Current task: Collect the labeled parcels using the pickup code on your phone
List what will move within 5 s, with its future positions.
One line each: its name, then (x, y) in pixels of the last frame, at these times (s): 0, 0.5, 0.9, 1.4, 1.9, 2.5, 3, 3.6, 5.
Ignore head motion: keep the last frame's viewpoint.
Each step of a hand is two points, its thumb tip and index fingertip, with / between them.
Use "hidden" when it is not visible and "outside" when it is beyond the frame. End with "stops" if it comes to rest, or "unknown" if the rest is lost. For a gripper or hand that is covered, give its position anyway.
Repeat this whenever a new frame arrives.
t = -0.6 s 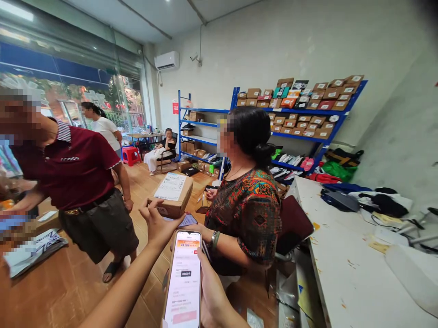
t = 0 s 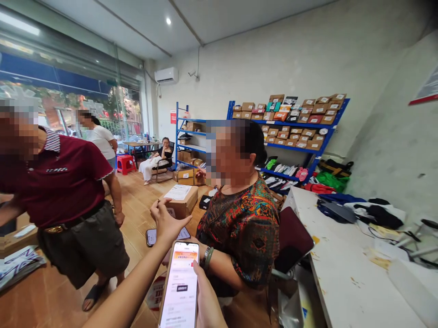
smartphone: (181, 290) (181, 282) (181, 270) (174, 275) (134, 304) outside outside outside outside
left hand: (188, 215)/(170, 200) (189, 214)/(172, 199) (188, 215)/(176, 198) (161, 227)/(156, 217) outside/(118, 302) outside outside outside outside
right hand: (194, 259)/(176, 261) (194, 252)/(174, 256) (191, 250)/(175, 252) (184, 251)/(169, 252) (145, 286)/(140, 269) outside outside outside outside

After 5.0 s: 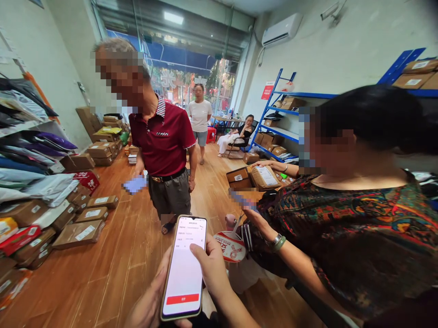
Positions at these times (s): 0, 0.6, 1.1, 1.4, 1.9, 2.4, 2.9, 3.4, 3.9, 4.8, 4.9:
smartphone: (185, 267) (186, 266) (184, 268) (184, 269) (184, 269) (184, 266) (183, 264) (184, 263) (187, 263) (194, 249) (197, 247)
left hand: (164, 269)/(171, 244) (174, 306)/(176, 245) (183, 268)/(174, 243) (178, 275)/(174, 244) (174, 277)/(174, 246) unknown
right hand: (190, 243)/(188, 233) (196, 286)/(188, 246) (194, 286)/(188, 246) (189, 284)/(188, 246) (195, 282)/(186, 243) (189, 285)/(186, 242) (190, 274)/(187, 240) (192, 275)/(190, 239) (202, 258)/(190, 239) (207, 246)/(197, 230) (210, 231)/(202, 222)

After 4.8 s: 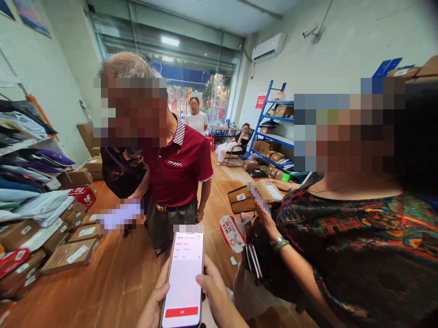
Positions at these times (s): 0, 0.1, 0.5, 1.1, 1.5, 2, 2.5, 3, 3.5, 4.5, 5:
smartphone: (184, 279) (188, 275) (205, 267) (201, 245) (187, 220) (197, 188) (204, 180) (201, 177) (189, 167) (210, 172) (204, 173)
black plastic mailer bag: (163, 153) (163, 153) (163, 153) (163, 153) (163, 153) (163, 153) (193, 169) (189, 159) (183, 154) (196, 157) (192, 156)
small flat cardboard parcel: hidden hidden hidden hidden hidden hidden hidden hidden (183, 164) (210, 163) (202, 164)
left hand: (169, 278)/(176, 253) (173, 274)/(181, 252) (193, 266)/(196, 249) (190, 246)/(193, 235) (178, 218)/(185, 215) (183, 170)/(180, 170) (187, 163)/(184, 164) (182, 158)/(181, 162) (176, 153)/(176, 156) (193, 164)/(190, 163) (196, 160)/(198, 164)
right hand: (198, 276)/(188, 254) (202, 257)/(194, 244) (208, 229)/(212, 224) (204, 215)/(205, 214) (196, 198)/(193, 199) (200, 177)/(195, 180) (206, 175)/(203, 176) (200, 172)/(199, 174) (187, 159)/(187, 163) (211, 164)/(216, 168) (205, 166)/(208, 167)

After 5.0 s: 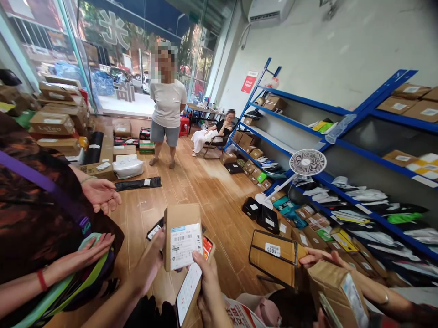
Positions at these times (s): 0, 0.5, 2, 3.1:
smartphone: (193, 281) (193, 292) stops
black plastic mailer bag: (157, 230) hidden (178, 225) (182, 223)
small flat cardboard parcel: (183, 236) hidden (154, 235) (157, 233)
right hand: (194, 249)/(200, 238) (206, 262)/(193, 265) (212, 245)/(182, 264) (210, 244)/(184, 261)

